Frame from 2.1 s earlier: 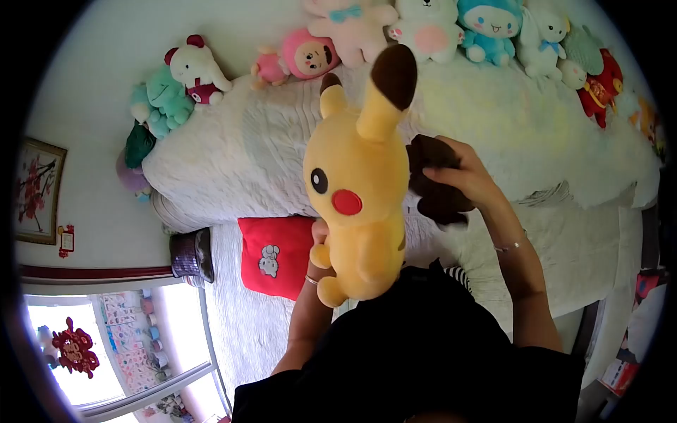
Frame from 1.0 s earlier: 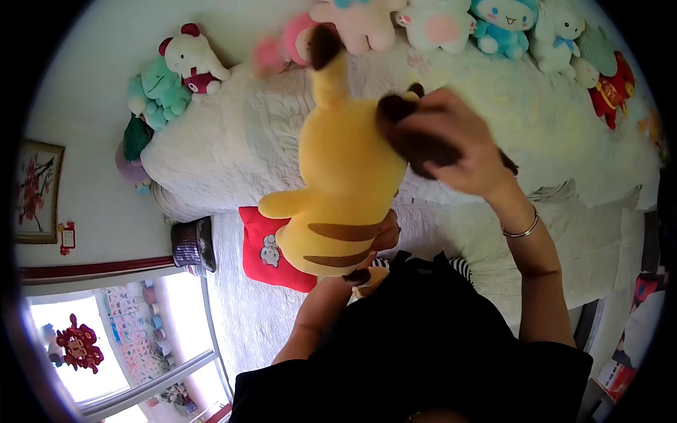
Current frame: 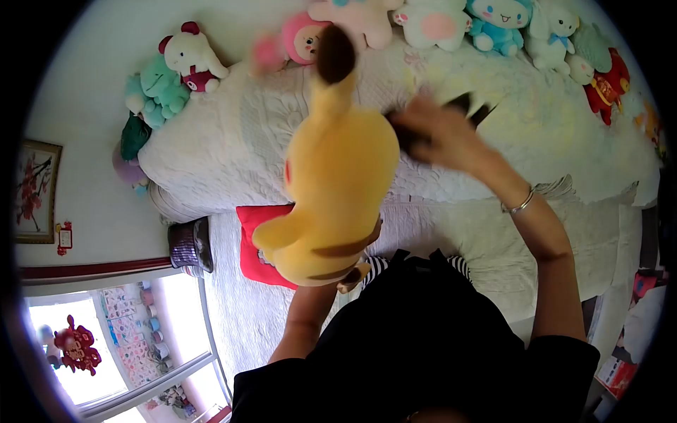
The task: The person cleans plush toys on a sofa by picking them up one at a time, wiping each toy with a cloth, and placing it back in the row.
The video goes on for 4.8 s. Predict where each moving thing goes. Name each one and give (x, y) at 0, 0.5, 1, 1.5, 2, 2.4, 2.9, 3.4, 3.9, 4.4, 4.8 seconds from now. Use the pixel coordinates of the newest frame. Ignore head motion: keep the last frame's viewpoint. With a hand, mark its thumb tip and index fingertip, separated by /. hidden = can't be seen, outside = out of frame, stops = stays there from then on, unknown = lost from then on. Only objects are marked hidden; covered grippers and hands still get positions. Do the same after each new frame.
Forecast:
yellow Pikachu plush: (336, 190) (303, 128) (307, 129) (335, 146) (319, 155) (286, 155) (297, 136) (314, 155) (303, 147) (282, 129) (300, 145)
dark brown cloth: (423, 129) (436, 179) (409, 213) (387, 220) (403, 166) (376, 153) (386, 202) (418, 155) (347, 112) (363, 193) (403, 186)
left hand: (323, 184)/(352, 185) (297, 163)/(318, 140) (324, 161)/(306, 147) (351, 176)/(307, 158) (331, 185)/(301, 169) (302, 181)/(272, 174) (308, 169)/(287, 155) (312, 189)/(300, 169) (305, 179)/(289, 161) (295, 160)/(271, 152) (295, 177)/(283, 160)
right hand: (423, 150)/(402, 126) (434, 189)/(430, 154) (406, 197)/(404, 170) (382, 215)/(375, 188) (393, 152)/(382, 126) (370, 162)/(365, 133) (376, 181)/(372, 161) (414, 144)/(399, 123) (325, 105)/(320, 76) (352, 191)/(344, 168) (376, 166)/(372, 138)

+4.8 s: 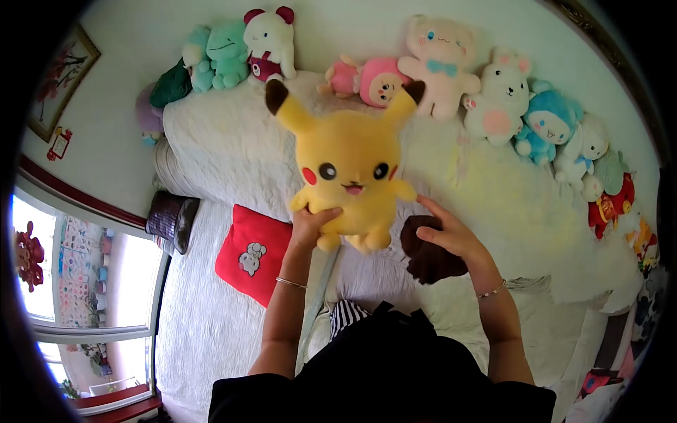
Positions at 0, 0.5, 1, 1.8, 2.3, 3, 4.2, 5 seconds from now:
yellow Pikachu plush: (352, 182) (365, 158) (392, 138) (373, 107) (366, 64) (367, 64) (365, 67) (368, 71)
dark brown cloth: (429, 252) (388, 219) (408, 204) (400, 171) (392, 126) (380, 140) (406, 177) (411, 187)
pink strawberry-hood doll: (370, 80) (370, 80) (370, 80) (280, 79) stops
left hand: (338, 209)/(330, 188) (342, 188)/(340, 155) (354, 80)/(355, 67) (283, 102)/(259, 82) (348, 98)/(331, 71) (367, 105)/(338, 69) (344, 127)/(337, 106) (387, 128)/(382, 126)
right hand: (416, 229)/(416, 202) (377, 180)/(376, 165) (409, 161)/(406, 154) (396, 128)/(390, 123) (384, 82)/(376, 92) (382, 100)/(378, 104) (408, 150)/(404, 146) (408, 153)/(405, 155)

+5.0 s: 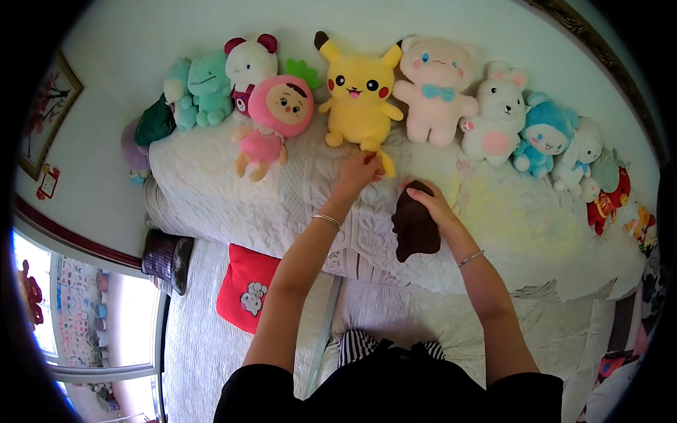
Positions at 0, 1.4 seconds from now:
left hand: (384, 160)/(378, 158) (277, 146)/(242, 126)

